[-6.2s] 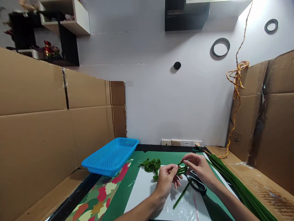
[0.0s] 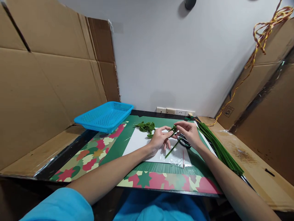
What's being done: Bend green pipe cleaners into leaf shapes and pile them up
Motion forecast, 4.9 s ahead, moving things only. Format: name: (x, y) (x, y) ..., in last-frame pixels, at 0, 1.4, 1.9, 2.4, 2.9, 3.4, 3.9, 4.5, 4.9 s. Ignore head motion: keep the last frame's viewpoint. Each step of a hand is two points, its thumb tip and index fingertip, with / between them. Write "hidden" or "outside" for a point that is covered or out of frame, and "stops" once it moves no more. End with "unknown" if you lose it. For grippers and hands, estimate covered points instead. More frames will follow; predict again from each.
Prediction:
right hand: (176, 126)/(174, 125) (172, 131)/(173, 130) (172, 131)/(173, 131) (175, 130)/(173, 131) (175, 130)/(174, 132) (174, 130)/(175, 132) (173, 131)/(174, 133) (174, 133)/(173, 135) (175, 133)/(174, 135)

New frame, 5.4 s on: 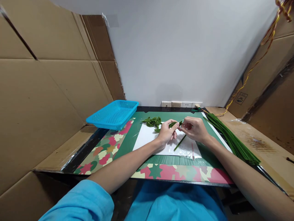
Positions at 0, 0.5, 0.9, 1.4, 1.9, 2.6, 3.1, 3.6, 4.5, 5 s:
right hand: (180, 126)/(187, 129) (181, 127)/(188, 129) (181, 127)/(188, 130) (182, 126)/(186, 129) (180, 126)/(180, 127) (181, 125)/(177, 123) (181, 124)/(178, 125) (182, 125)/(179, 124) (180, 125)/(177, 126) (180, 125)/(176, 127)

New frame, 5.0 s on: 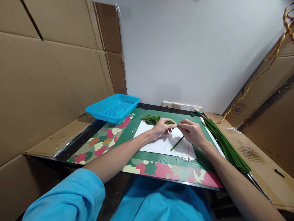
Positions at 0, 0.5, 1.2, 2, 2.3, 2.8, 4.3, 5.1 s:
left hand: (179, 125)/(177, 126) (179, 126)/(176, 128) (178, 124)/(178, 126) (179, 124)/(176, 127) (179, 125)/(175, 128) (177, 126)/(173, 129) (180, 123)/(175, 126) (179, 126)/(175, 132)

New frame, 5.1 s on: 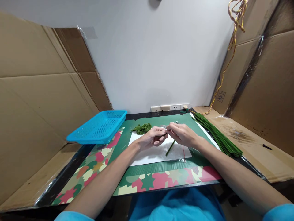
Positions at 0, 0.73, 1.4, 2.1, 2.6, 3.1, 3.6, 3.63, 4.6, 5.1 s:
left hand: (167, 132)/(165, 138) (168, 131)/(166, 138) (170, 132)/(169, 139) (170, 132)/(170, 139) (171, 136)/(171, 141) (170, 132)/(168, 140) (168, 132)/(166, 137) (168, 132)/(166, 139) (166, 134)/(163, 142) (165, 135)/(163, 139)
right hand: (168, 132)/(169, 134) (168, 130)/(169, 135) (168, 128)/(173, 135) (169, 130)/(173, 136) (168, 133)/(174, 139) (165, 129)/(176, 134) (167, 128)/(173, 133) (167, 128)/(173, 134) (167, 131)/(171, 136) (166, 131)/(170, 136)

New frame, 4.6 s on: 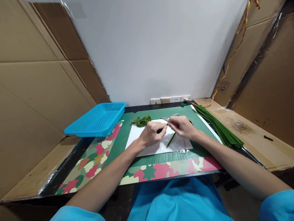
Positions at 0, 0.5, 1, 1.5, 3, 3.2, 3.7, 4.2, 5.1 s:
green pipe cleaner leaf: (160, 130) (160, 129) (160, 129) hidden (161, 129) (160, 130) (167, 123) (167, 124) (164, 122)
left hand: (167, 126)/(163, 134) (165, 127)/(163, 131) (166, 126)/(165, 133) (166, 126)/(165, 131) (169, 127)/(167, 136) (168, 128)/(168, 136) (165, 122)/(166, 128) (170, 127)/(166, 134) (165, 122)/(163, 127)
right hand: (167, 123)/(171, 128) (166, 123)/(171, 128) (168, 124)/(173, 130) (168, 121)/(178, 127) (166, 125)/(171, 131) (164, 126)/(170, 132) (169, 117)/(175, 125) (167, 118)/(177, 126) (168, 121)/(166, 121)

